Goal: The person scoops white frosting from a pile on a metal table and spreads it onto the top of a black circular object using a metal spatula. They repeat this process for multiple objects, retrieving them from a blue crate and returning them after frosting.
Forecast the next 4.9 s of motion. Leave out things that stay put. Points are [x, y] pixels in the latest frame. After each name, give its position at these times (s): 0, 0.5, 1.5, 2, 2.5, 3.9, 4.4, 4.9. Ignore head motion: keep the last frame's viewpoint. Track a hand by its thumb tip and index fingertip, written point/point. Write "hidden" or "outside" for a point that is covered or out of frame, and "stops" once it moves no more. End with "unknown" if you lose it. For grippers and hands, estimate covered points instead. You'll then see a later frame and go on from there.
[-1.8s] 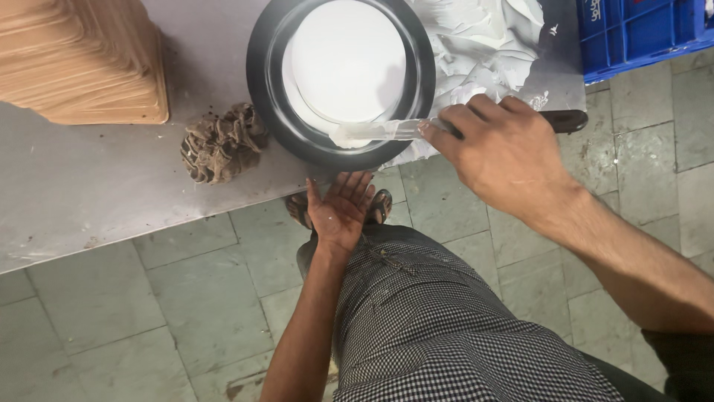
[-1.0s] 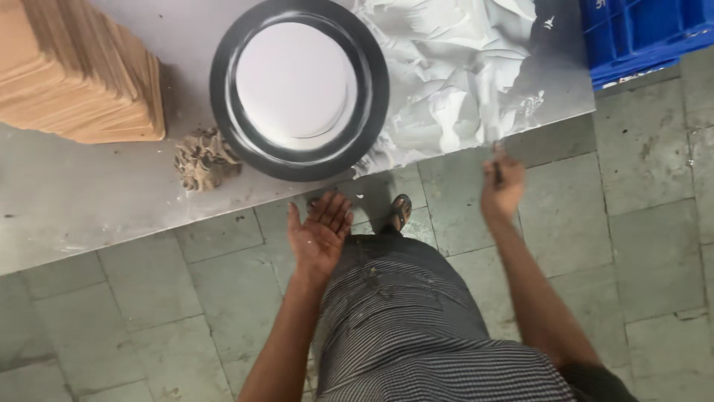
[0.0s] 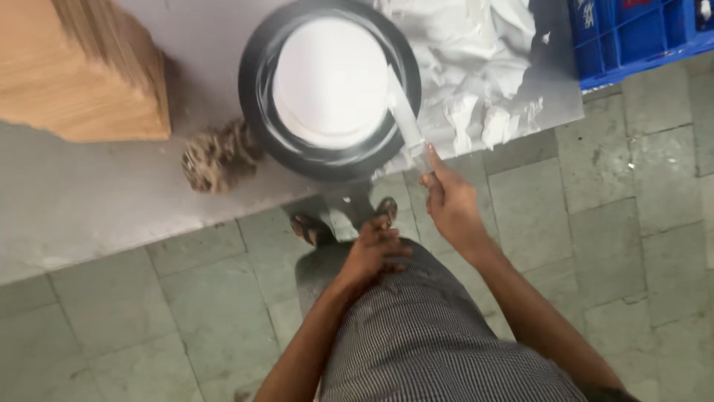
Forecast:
metal spatula with black handle: [415, 140] [478, 168] [292, 111] [324, 65] [465, 138] [459, 145] [366, 136] [329, 226]
black round cake turntable: [330, 89] [330, 89] [322, 95] [296, 122] [324, 109] [329, 92] stops
round white frosted cake: [331, 82] [331, 82] [323, 77] [288, 109] [331, 87] [337, 86] [329, 83] [262, 203]
red square cake board: hidden hidden hidden hidden hidden hidden [271, 182] [243, 239]
left hand: [382, 210]/[378, 196] [348, 219]/[349, 210] [383, 152]/[381, 152] [189, 122]/[199, 112] [257, 151]/[280, 146] unknown
right hand: [424, 175]/[424, 140] [472, 194]/[480, 165] [341, 104]/[324, 86] [365, 104]/[359, 101] [515, 153]/[498, 131] [458, 171]/[466, 145] [377, 157]/[375, 132] [348, 238]/[334, 213]

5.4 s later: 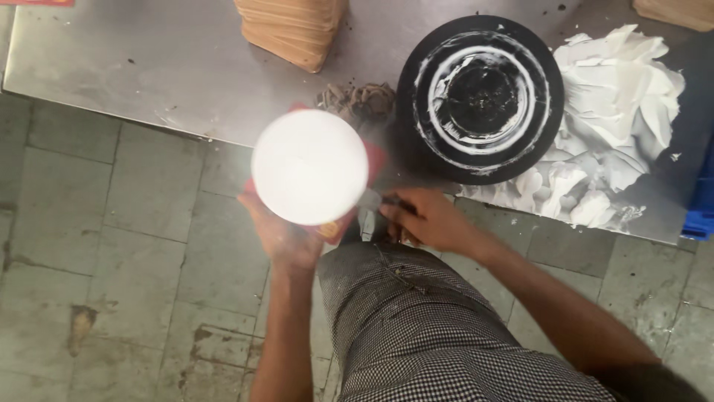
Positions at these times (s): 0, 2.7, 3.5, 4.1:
metal spatula with black handle: [366, 199] [494, 180] outside outside
left hand: [238, 193]/[273, 155] [446, 206]/[451, 198] [557, 255]/[563, 234] outside
right hand: [383, 211]/[377, 205] [496, 219]/[512, 189] outside outside

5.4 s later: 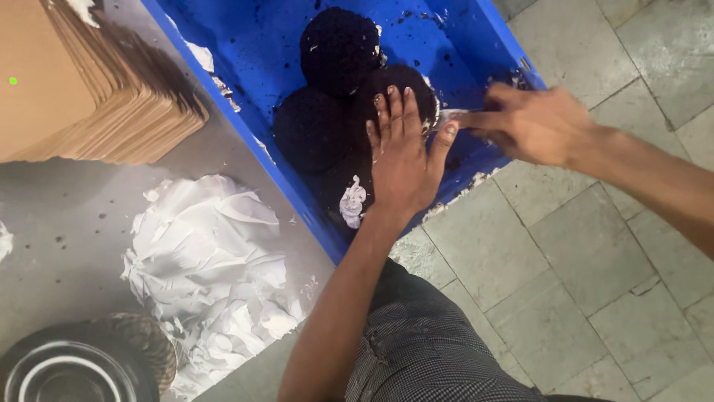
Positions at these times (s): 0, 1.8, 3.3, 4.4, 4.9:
metal spatula with black handle: [457, 118] hidden [164, 343] [332, 337] [252, 395]
round chocolate cake layer: [397, 103] outside [71, 391] outside outside
left hand: [454, 129]/[406, 90] outside outside/[56, 381] outside/[58, 385] outside

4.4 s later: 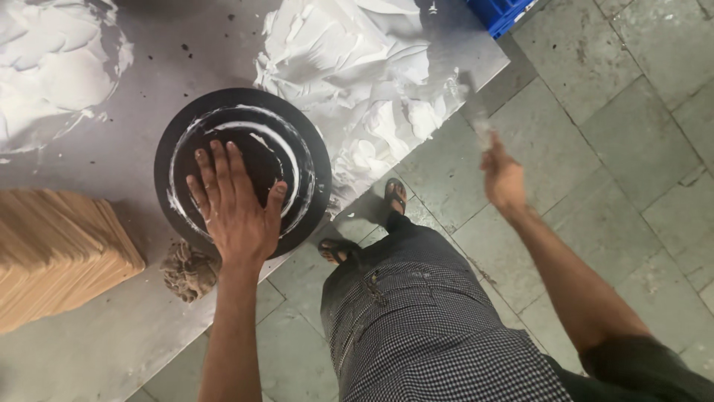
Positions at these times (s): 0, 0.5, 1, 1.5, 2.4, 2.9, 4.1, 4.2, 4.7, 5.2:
metal spatula with black handle: [481, 125] [390, 211] [367, 136] [407, 93] [383, 64] [411, 93] [354, 42] [374, 59] [425, 89] [427, 133]
left hand: [282, 182]/[228, 144] [198, 213]/[143, 185] [210, 246]/[177, 240] [212, 222]/[189, 212] [260, 244]/[179, 255] [254, 241]/[171, 253] [255, 248]/[171, 257] [256, 251]/[172, 257] [242, 240]/[162, 263] [234, 253]/[184, 253]
right hand: [482, 147]/[483, 120] [402, 226]/[394, 198] [385, 175]/[363, 152] [418, 110]/[411, 88] [395, 84]/[383, 55] [442, 125]/[438, 107] [372, 46]/[359, 35] [391, 62]/[376, 50] [468, 102]/[435, 88] [442, 164]/[438, 137]

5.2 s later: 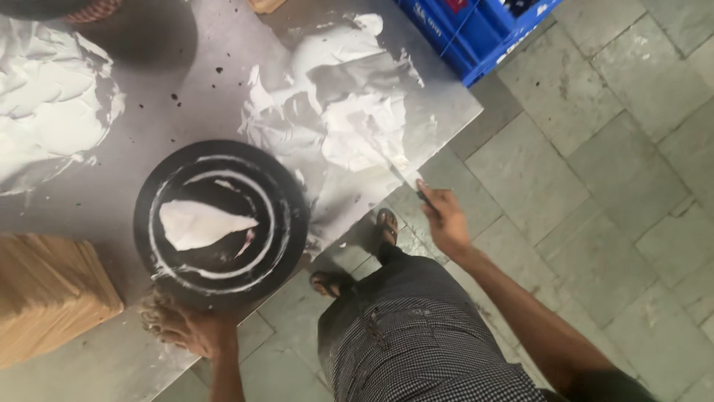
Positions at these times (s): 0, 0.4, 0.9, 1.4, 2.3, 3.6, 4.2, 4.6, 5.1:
metal spatula with black handle: [407, 174] [408, 219] [462, 170] [406, 178] [347, 159] [285, 213] [284, 256] [278, 231] [277, 239]
black round cake turntable: [221, 224] [221, 224] [221, 224] [221, 224] [219, 225] [206, 234] [208, 233] stops
left hand: [218, 289]/[167, 289] [182, 301]/[183, 294] [176, 312]/[163, 305] [228, 297]/[221, 288] [250, 289]/[242, 280] [194, 306]/[213, 263] [188, 316]/[204, 285] [218, 306]/[239, 288] [219, 306]/[239, 290]
right hand: [422, 203]/[418, 179] [416, 247]/[411, 224] [489, 201]/[484, 187] [420, 184]/[416, 176] [370, 215]/[363, 201] [322, 237]/[287, 225] [332, 261]/[298, 261] [325, 246]/[292, 243] [320, 250]/[289, 248]

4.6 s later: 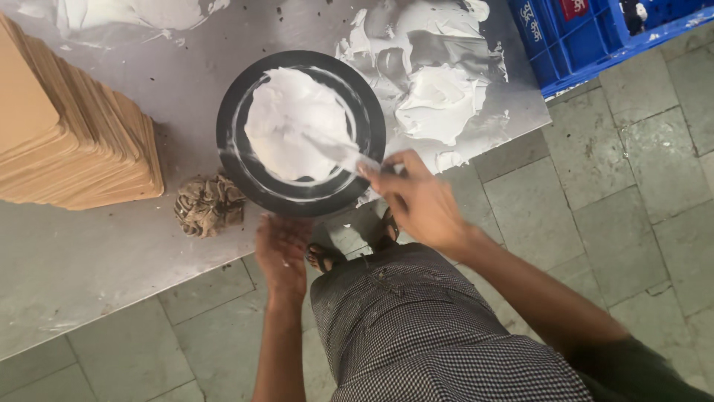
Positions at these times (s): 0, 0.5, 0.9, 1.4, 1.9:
metal spatula with black handle: [355, 160] [351, 166] [352, 156] [352, 174] [361, 148]
left hand: [260, 218]/[282, 211] [261, 219]/[282, 212] [248, 208]/[263, 202] [248, 216]/[266, 207] [233, 206]/[245, 198]

